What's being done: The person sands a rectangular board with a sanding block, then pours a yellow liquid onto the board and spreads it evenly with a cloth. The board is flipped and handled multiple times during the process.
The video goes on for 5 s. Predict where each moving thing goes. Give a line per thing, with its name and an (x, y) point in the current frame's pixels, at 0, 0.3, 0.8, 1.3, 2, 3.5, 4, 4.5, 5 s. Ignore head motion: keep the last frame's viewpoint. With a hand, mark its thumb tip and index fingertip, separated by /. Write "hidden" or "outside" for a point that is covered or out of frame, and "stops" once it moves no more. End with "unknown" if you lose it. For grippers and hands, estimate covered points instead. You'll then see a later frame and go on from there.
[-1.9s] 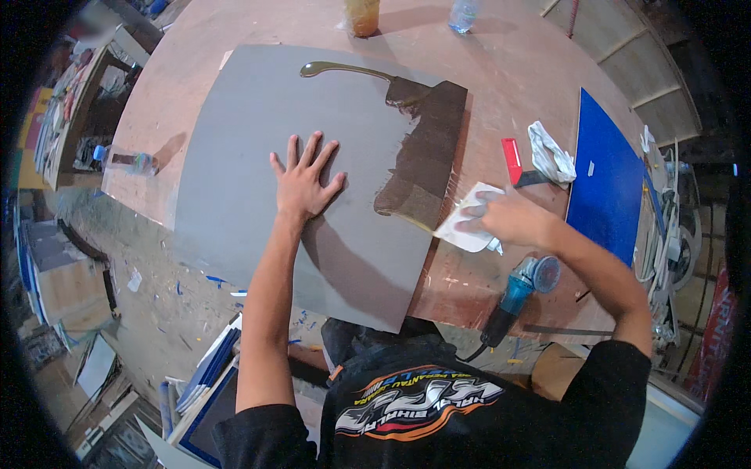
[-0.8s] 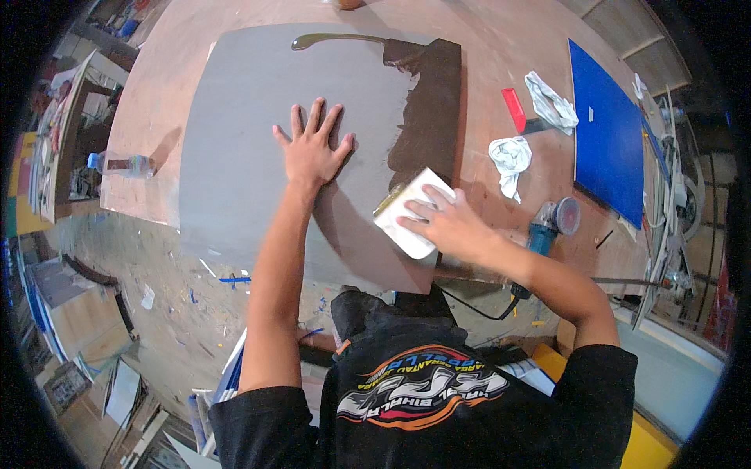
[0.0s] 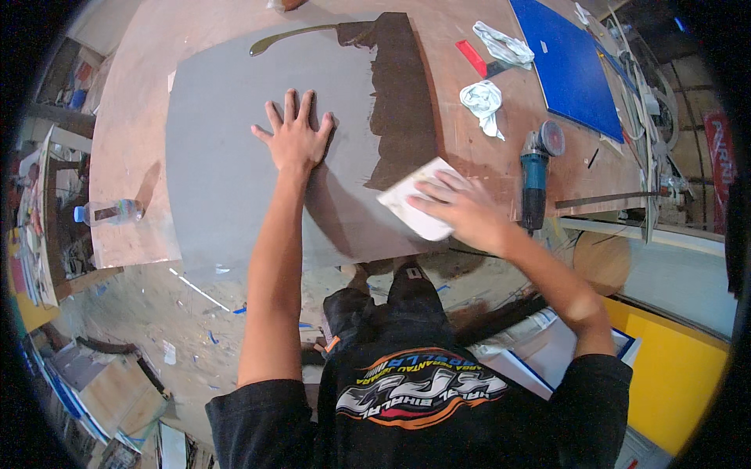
white flat glue spreader: (425, 199) (413, 194) (447, 262) (462, 156) (382, 30) (412, 184) (445, 276) (370, 105) (355, 36)
right hand: (441, 216)/(414, 202) (422, 206)/(401, 195) (460, 276)/(435, 266) (471, 190)/(465, 144) (389, 39)/(371, 26) (427, 200)/(403, 182) (445, 307)/(446, 273) (386, 126)/(370, 89) (381, 55)/(355, 27)

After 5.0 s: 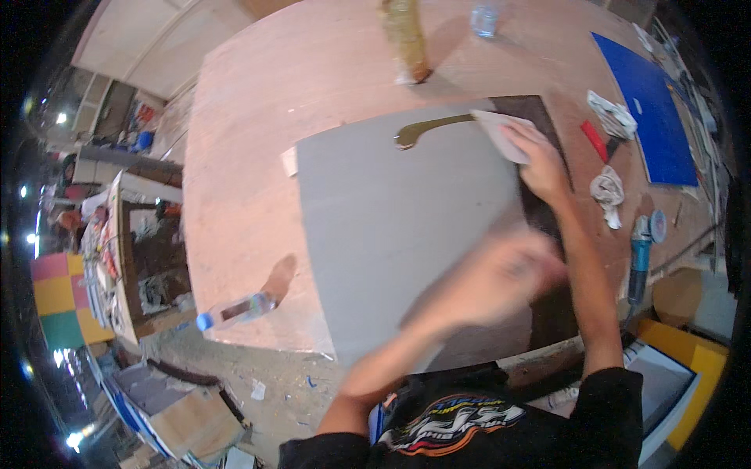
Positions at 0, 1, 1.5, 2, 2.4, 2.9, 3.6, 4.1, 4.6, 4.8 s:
white flat glue spreader: (505, 135) (486, 115) (510, 164) (526, 350) (549, 346) (447, 128) (443, 117) (487, 204) (491, 384) (500, 403)
left hand: (550, 280)/(549, 275) (390, 214)/(366, 185) (392, 208)/(367, 180) (396, 200)/(369, 172) (396, 201)/(371, 173) (396, 212)/(371, 183) (396, 213)/(369, 184) (393, 207)/(368, 179) (398, 201)/(371, 171) (394, 199)/(370, 171)
right hand: (532, 159)/(505, 126) (503, 123)/(482, 110) (541, 180)/(509, 163) (535, 370)/(520, 351) (556, 379)/(552, 341) (460, 142)/(443, 123) (463, 124)/(443, 111) (513, 222)/(488, 205) (497, 396)/(481, 378) (499, 415)/(493, 390)

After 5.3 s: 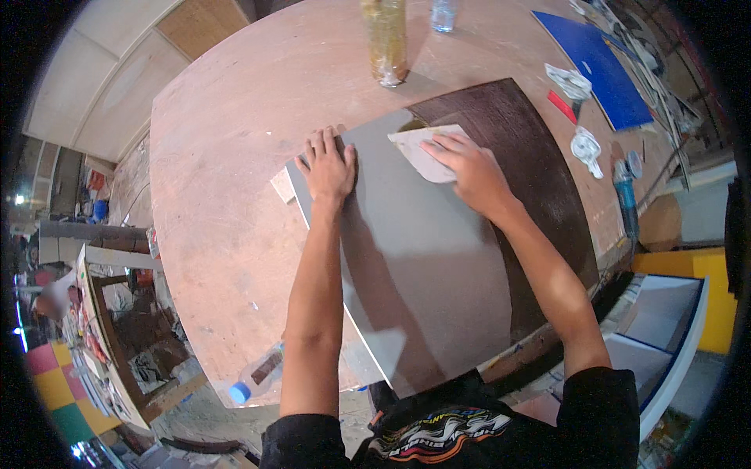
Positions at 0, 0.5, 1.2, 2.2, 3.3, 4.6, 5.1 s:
white flat glue spreader: (429, 151) (404, 131) (416, 131) (544, 373) (371, 137) (474, 295) (487, 374)
left hand: (349, 147)/(326, 130) (356, 150)/(331, 137) (358, 149)/(333, 137) (337, 176)/(289, 173) (359, 236)/(314, 226) (354, 227)/(310, 216) (354, 223)/(309, 213)
right hand: (454, 168)/(427, 144) (414, 141)/(396, 129) (432, 133)/(416, 128) (548, 389)/(542, 368) (381, 149)/(364, 134) (491, 309)/(471, 299) (504, 398)/(483, 374)

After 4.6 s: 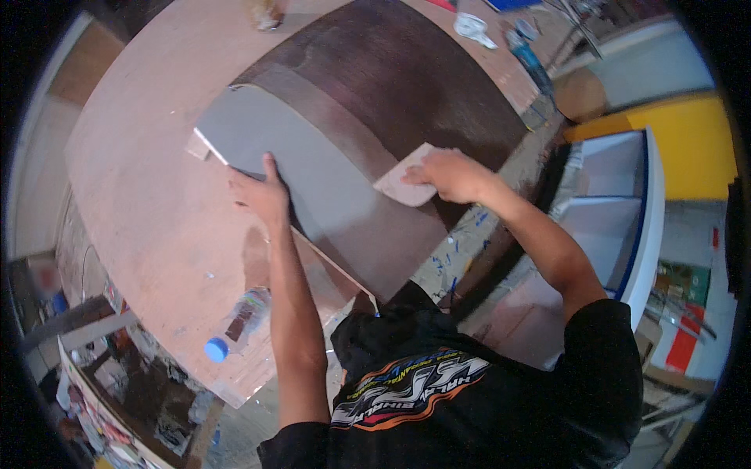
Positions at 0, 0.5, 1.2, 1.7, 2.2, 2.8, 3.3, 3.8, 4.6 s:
white flat glue spreader: (410, 176) (457, 240) (238, 100) (241, 89) (263, 106) (444, 297) (404, 199) (234, 111) (230, 107)
right hand: (432, 183)/(409, 181) (489, 260)/(453, 239) (245, 108)/(231, 100) (250, 90)/(237, 90) (284, 98)/(269, 102) (459, 296)/(438, 289) (414, 212)/(403, 196) (247, 117)/(227, 110) (243, 95)/(234, 97)

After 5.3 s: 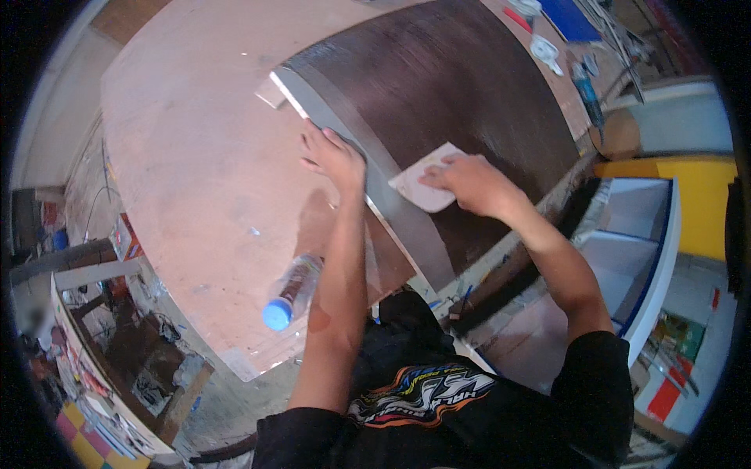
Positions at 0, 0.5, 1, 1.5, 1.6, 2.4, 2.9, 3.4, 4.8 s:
white flat glue spreader: (428, 178) (500, 284) (386, 111) (293, 80) (306, 60) (330, 87) (286, 123) (361, 98) (399, 164)
left hand: (328, 132)/(306, 122) (325, 126)/(303, 117) (367, 172)/(335, 155) (371, 173)/(340, 155) (374, 174)/(344, 156) (376, 173)/(345, 155) (370, 171)/(341, 153) (377, 181)/(344, 163) (407, 233)/(383, 209)
right hand: (450, 186)/(424, 180) (504, 297)/(497, 283) (405, 131)/(394, 108) (315, 80)/(310, 78) (321, 67)/(317, 65) (346, 89)/(339, 85) (301, 118)/(305, 111) (372, 113)/(375, 111) (394, 193)/(388, 170)

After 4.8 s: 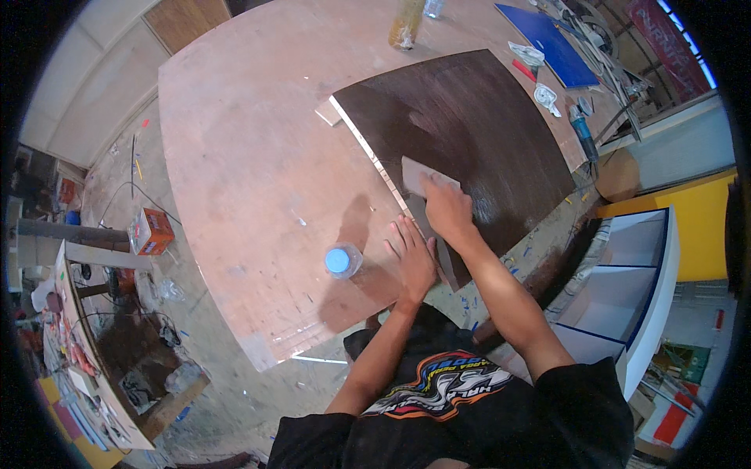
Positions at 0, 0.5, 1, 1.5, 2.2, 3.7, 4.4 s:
white flat glue spreader: (427, 179) (419, 188) (445, 222) (425, 219) (459, 234) (459, 263) (477, 304)
left hand: (428, 244)/(409, 221) (437, 262)/(411, 241) (440, 262)/(417, 239) (433, 263)/(413, 241) (431, 263)/(407, 243) (418, 287)/(422, 292) (401, 279)/(405, 282)
right hand: (422, 202)/(418, 184) (422, 202)/(418, 190) (453, 233)/(440, 213) (430, 235)/(429, 229) (474, 252)/(463, 234) (464, 272)/(455, 257) (495, 313)/(481, 298)

